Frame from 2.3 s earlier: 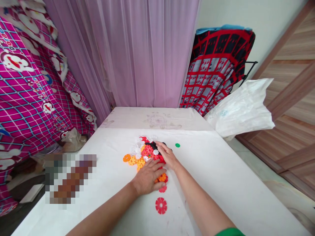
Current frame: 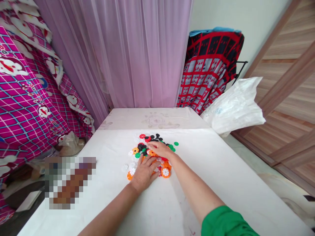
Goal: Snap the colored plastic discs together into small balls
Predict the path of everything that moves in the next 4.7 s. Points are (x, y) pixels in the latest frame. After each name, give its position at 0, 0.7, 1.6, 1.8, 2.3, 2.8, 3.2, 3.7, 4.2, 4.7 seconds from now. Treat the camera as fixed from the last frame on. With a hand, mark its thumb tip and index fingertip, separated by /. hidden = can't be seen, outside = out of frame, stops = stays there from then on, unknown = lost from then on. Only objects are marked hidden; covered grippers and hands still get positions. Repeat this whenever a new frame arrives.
pile of colored plastic discs: (149, 155) (151, 161) (150, 163) (150, 162) (150, 152) (149, 154) stops
small black plastic disc: hidden hidden hidden hidden (170, 165) (169, 164) (169, 165) (175, 171) (178, 166) (180, 153)
left hand: (160, 175)/(160, 165) (149, 139)/(148, 135) (150, 191)/(153, 172) (150, 183)/(153, 170) (145, 185)/(139, 161) (144, 167)/(140, 155) (141, 180)/(140, 169) (137, 173)/(139, 169) (133, 171)/(135, 168) (134, 171)/(136, 168)
right hand: (150, 147)/(146, 145) (157, 136)/(156, 134) (162, 180)/(158, 167) (159, 179)/(155, 164) (157, 193)/(155, 172) (164, 162)/(163, 155) (170, 173)/(166, 166) (179, 172)/(177, 166) (179, 168)/(179, 164) (181, 154)/(181, 152)

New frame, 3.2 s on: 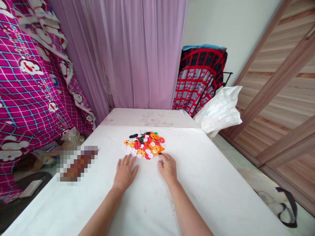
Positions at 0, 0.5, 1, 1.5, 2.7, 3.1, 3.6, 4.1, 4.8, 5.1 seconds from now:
small black plastic disc: (160, 155) (165, 160) (168, 156) (171, 147) (168, 137) stops
small white plastic disc: hidden hidden hidden hidden hidden (163, 149) (164, 153) (164, 154) (166, 160) (165, 160)
left hand: (136, 166)/(136, 158) (133, 160)/(135, 158) (129, 158)/(132, 156) (130, 158)/(132, 157) (131, 154)/(133, 152) stops
right hand: (161, 161)/(158, 156) (169, 161)/(167, 157) (169, 158)/(169, 156) (172, 148)/(172, 147) (164, 150)/(163, 147) (165, 150)/(163, 149) (167, 151)/(164, 152) (166, 157)/(164, 151) (167, 163)/(166, 159) (166, 163)/(165, 158)

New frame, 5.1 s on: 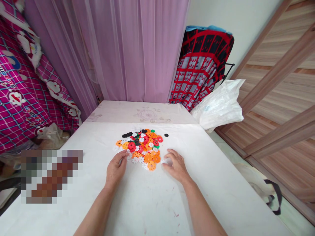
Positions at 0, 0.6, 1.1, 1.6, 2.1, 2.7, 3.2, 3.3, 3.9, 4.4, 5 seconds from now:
small white plastic disc: (163, 161) hidden hidden (164, 163) (164, 163) (164, 162) (164, 159) (165, 159) (178, 157) hidden hidden
orange plastic disc: (157, 159) (155, 160) (155, 161) (166, 149) (164, 148) (164, 149) (164, 149) (164, 149) (164, 149) (164, 149) (174, 146)
right hand: (164, 164)/(164, 158) (159, 159)/(159, 156) (154, 166)/(157, 158) (164, 153)/(166, 149) (164, 151)/(164, 146) (164, 161)/(166, 148) (163, 155)/(167, 145) (164, 158)/(167, 147) (176, 157)/(175, 155) (168, 154)/(169, 147) (177, 150)/(177, 146)

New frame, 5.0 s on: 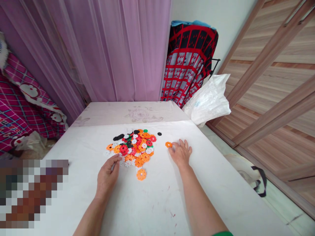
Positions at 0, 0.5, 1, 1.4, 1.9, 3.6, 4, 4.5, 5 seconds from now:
orange plastic disc: hidden hidden hidden (146, 157) (145, 158) (173, 144) stops
right hand: (171, 148)/(171, 145) (167, 147)/(165, 141) (171, 147)/(168, 142) (185, 145)/(182, 142) (150, 161)/(148, 155) (171, 146)/(172, 140) (171, 146)/(172, 141) (160, 155)/(158, 156) (143, 176)/(142, 172)

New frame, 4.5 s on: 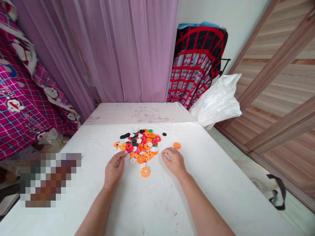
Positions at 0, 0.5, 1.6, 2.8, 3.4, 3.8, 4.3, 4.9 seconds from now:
orange plastic disc: (145, 172) (146, 170) (178, 144) (177, 145) (177, 145) hidden hidden hidden
orange plastic disc: hidden hidden (148, 156) (148, 157) (175, 141) (178, 144) stops
right hand: (164, 154)/(163, 155) (147, 174)/(146, 170) (178, 146)/(181, 139) (150, 160)/(146, 155) (172, 145)/(176, 138) (177, 145)/(181, 138) stops

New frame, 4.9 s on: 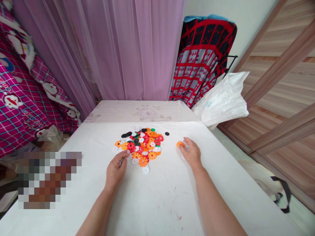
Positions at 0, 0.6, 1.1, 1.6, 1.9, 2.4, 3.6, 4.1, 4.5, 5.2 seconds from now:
orange plastic disc: (143, 161) (143, 161) (172, 144) (180, 143) (180, 144) (180, 144) (180, 145) (180, 145) hidden hidden
orange plastic disc: hidden hidden (152, 155) (152, 155) (152, 155) (152, 155) (152, 156) (182, 141) (180, 143) (180, 145)
right hand: (181, 145)/(183, 139) (141, 164)/(143, 158) (170, 148)/(170, 143) (179, 144)/(181, 139) (179, 145)/(181, 139) (180, 145)/(181, 140) (152, 159)/(151, 152) (181, 144)/(187, 135) (180, 145)/(185, 137) (158, 155)/(161, 145)

